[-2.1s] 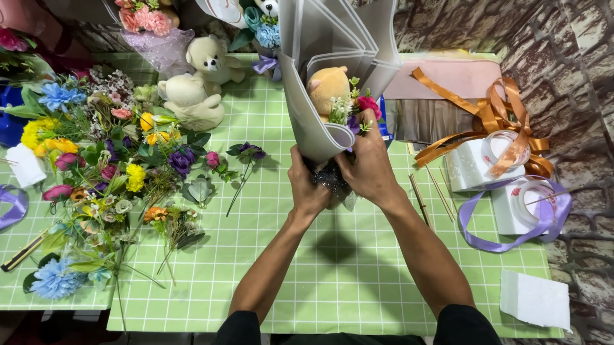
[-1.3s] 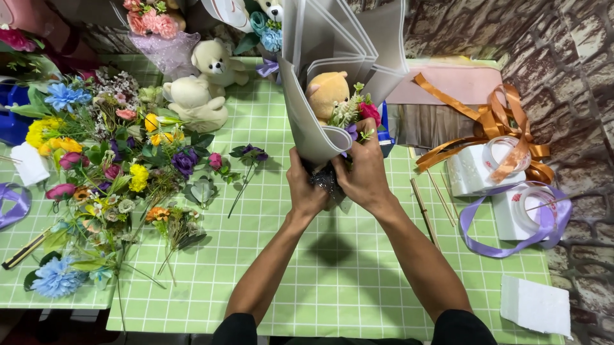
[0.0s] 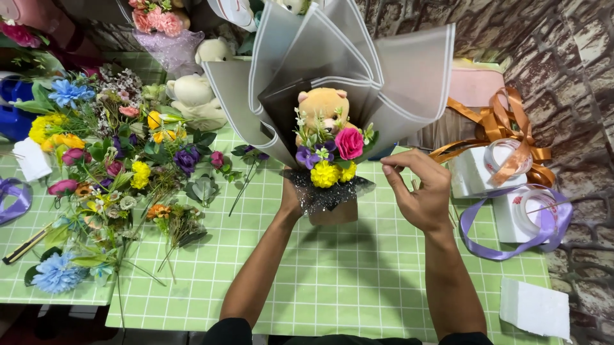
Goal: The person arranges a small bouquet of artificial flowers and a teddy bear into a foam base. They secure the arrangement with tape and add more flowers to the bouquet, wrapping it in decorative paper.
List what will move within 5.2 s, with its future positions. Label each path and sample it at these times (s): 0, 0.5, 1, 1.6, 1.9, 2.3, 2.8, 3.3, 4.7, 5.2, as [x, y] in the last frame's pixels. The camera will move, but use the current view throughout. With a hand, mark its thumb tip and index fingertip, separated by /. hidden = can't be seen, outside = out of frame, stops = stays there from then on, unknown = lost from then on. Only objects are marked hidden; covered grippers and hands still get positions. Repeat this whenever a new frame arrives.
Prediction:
teddy bear flower bouquet in gray wrapping: [326, 123] [349, 133] [344, 132] [339, 131] [324, 120] [351, 142] [344, 136] [335, 137] [336, 146] [339, 137]
left hand: [330, 180]/[321, 157] [332, 184]/[335, 174] [340, 188]/[335, 159] [350, 188]/[337, 155] [351, 189]/[338, 158] [345, 191]/[332, 167] [328, 178]/[319, 157] [327, 174]/[317, 151] [339, 192]/[315, 154] [338, 190]/[307, 150]
right hand: [386, 163]/[380, 162] [331, 175]/[334, 175] [349, 174]/[350, 178] [356, 172]/[362, 170] [401, 170]/[412, 175] [347, 194]/[362, 161] [359, 178]/[363, 159] [346, 181]/[346, 169] [358, 185]/[362, 154] [338, 189]/[341, 191]

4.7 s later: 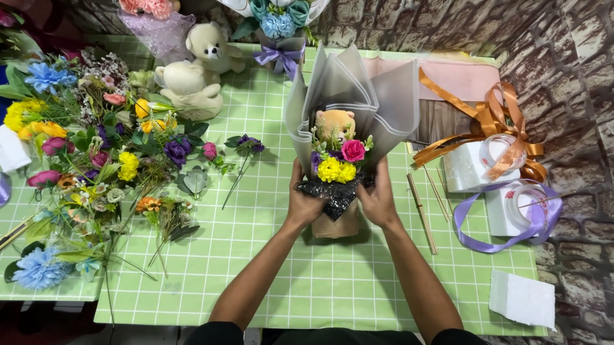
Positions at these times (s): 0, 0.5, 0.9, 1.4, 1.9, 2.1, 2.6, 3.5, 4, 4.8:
teddy bear flower bouquet in gray wrapping: [337, 139] [341, 130] [342, 123] [345, 121] [347, 115] [351, 114] [355, 114] [348, 109] [354, 116] [360, 119]
left hand: [338, 186]/[314, 147] [338, 184]/[307, 143] [346, 184]/[308, 138] [342, 176]/[309, 138] [347, 176]/[308, 134] [348, 171]/[311, 132] [349, 173]/[314, 131] [343, 164]/[306, 128] [343, 179]/[317, 137] [343, 179]/[318, 140]
right hand: [358, 180]/[364, 147] [340, 184]/[343, 186] [336, 193]/[339, 181] [340, 170]/[351, 161] [346, 167]/[351, 164] [356, 166]/[357, 173] [358, 157]/[360, 168] [351, 158]/[350, 156] [345, 163]/[347, 163] [351, 168]/[354, 174]

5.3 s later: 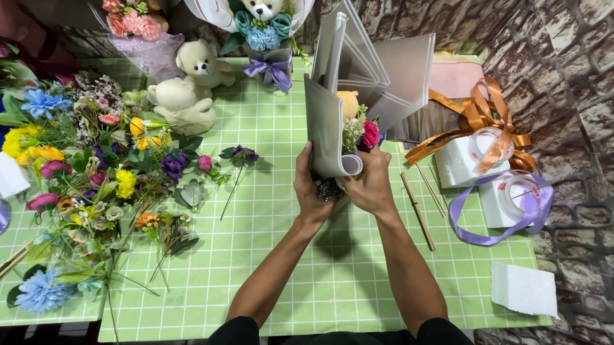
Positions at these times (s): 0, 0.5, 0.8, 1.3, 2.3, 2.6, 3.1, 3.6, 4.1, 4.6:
teddy bear flower bouquet in gray wrapping: [347, 117] [351, 113] [344, 113] [347, 112] [347, 111] [356, 126] [341, 125] [345, 127] [339, 125] [338, 125]
left hand: [336, 182]/[308, 142] [334, 179]/[310, 139] [332, 173]/[305, 138] [330, 176]/[304, 139] [338, 168]/[295, 124] [342, 180]/[310, 132] [340, 177]/[311, 134] [344, 178]/[316, 140] [340, 172]/[314, 143] [340, 176]/[311, 142]
right hand: [338, 169]/[346, 179] [336, 162]/[333, 158] [340, 167]/[337, 154] [333, 164]/[334, 151] [352, 139]/[348, 139] [374, 99]/[362, 89] [368, 103]/[361, 96] [334, 170]/[321, 166] [357, 152]/[349, 158] [351, 153]/[334, 153]

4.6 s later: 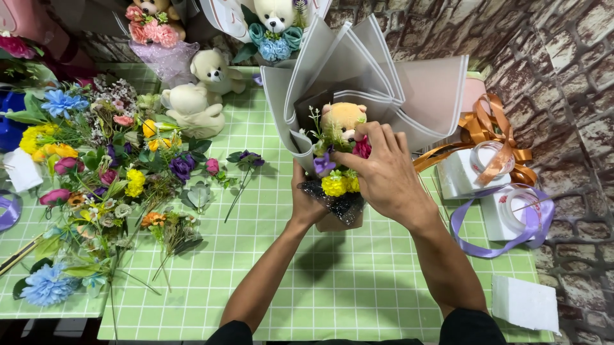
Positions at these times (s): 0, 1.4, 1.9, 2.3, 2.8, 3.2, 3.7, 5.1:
teddy bear flower bouquet in gray wrapping: [344, 133] [336, 129] [336, 136] [325, 137] [326, 139] [339, 144] [320, 135] [323, 132]
left hand: [344, 182]/[318, 148] [342, 180]/[311, 140] [333, 187]/[311, 155] [324, 183]/[305, 158] [325, 188]/[312, 164] [326, 184]/[310, 159] [324, 180]/[301, 150] [294, 165]/[300, 146]
right hand: [356, 160]/[340, 159] [349, 188]/[344, 182] [374, 177]/[364, 167] [371, 181]/[364, 176] [372, 189]/[371, 184] [357, 196]/[346, 187] [397, 174]/[389, 171] [375, 183]/[373, 156]

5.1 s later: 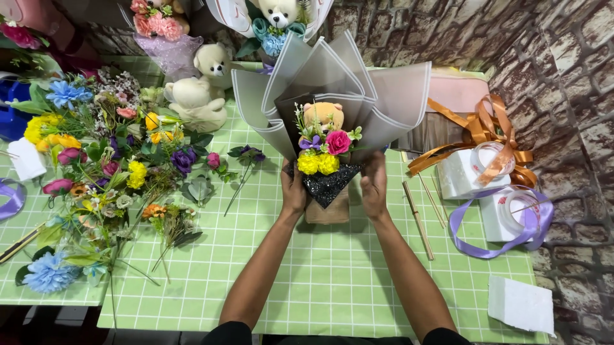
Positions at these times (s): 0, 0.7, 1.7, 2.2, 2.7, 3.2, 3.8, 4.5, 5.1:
teddy bear flower bouquet in gray wrapping: [323, 128] [326, 131] [330, 130] [330, 128] [340, 127] [331, 127] [337, 123] stops
left hand: [294, 161]/[300, 142] [296, 164]/[301, 147] [301, 164]/[307, 142] [299, 161]/[304, 138] [343, 187]/[324, 149] [337, 176]/[318, 146] [332, 182]/[314, 152] [334, 183]/[321, 159] [336, 182]/[328, 165]
right hand: [374, 180]/[372, 154] [350, 171]/[356, 172] [353, 172]/[373, 158] [357, 178]/[348, 178] [357, 162]/[356, 167] [350, 182]/[341, 178] [341, 165]/[365, 188] [350, 167]/[350, 172] [347, 165]/[349, 169]

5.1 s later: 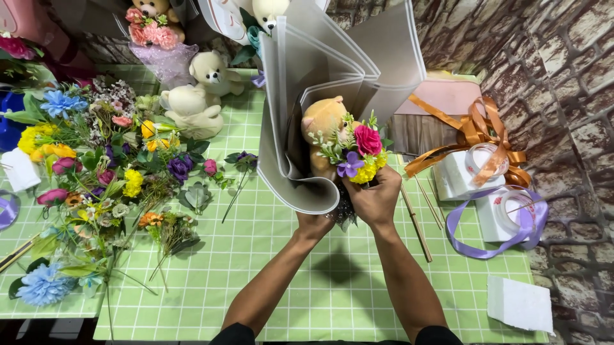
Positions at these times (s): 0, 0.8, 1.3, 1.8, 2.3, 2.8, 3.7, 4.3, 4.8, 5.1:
teddy bear flower bouquet in gray wrapping: [333, 129] [322, 120] [328, 122] [325, 146] [308, 171] [313, 172] [316, 170] [323, 160] [332, 161] [323, 149]
left hand: [335, 187]/[326, 170] [325, 184]/[311, 149] [331, 185]/[315, 149] [318, 183]/[305, 159] [308, 195]/[284, 165] [305, 198]/[277, 170] [309, 202]/[289, 177] [327, 211]/[290, 171] [325, 208]/[309, 179] [319, 203]/[308, 176]
right hand: [345, 170]/[347, 173] [348, 214]/[358, 163] [364, 162]/[400, 166] [331, 197]/[339, 173] [315, 202]/[330, 167] [335, 192]/[361, 164] [329, 199]/[344, 175] [343, 179]/[341, 173] [344, 184]/[316, 192] [355, 176]/[341, 163]

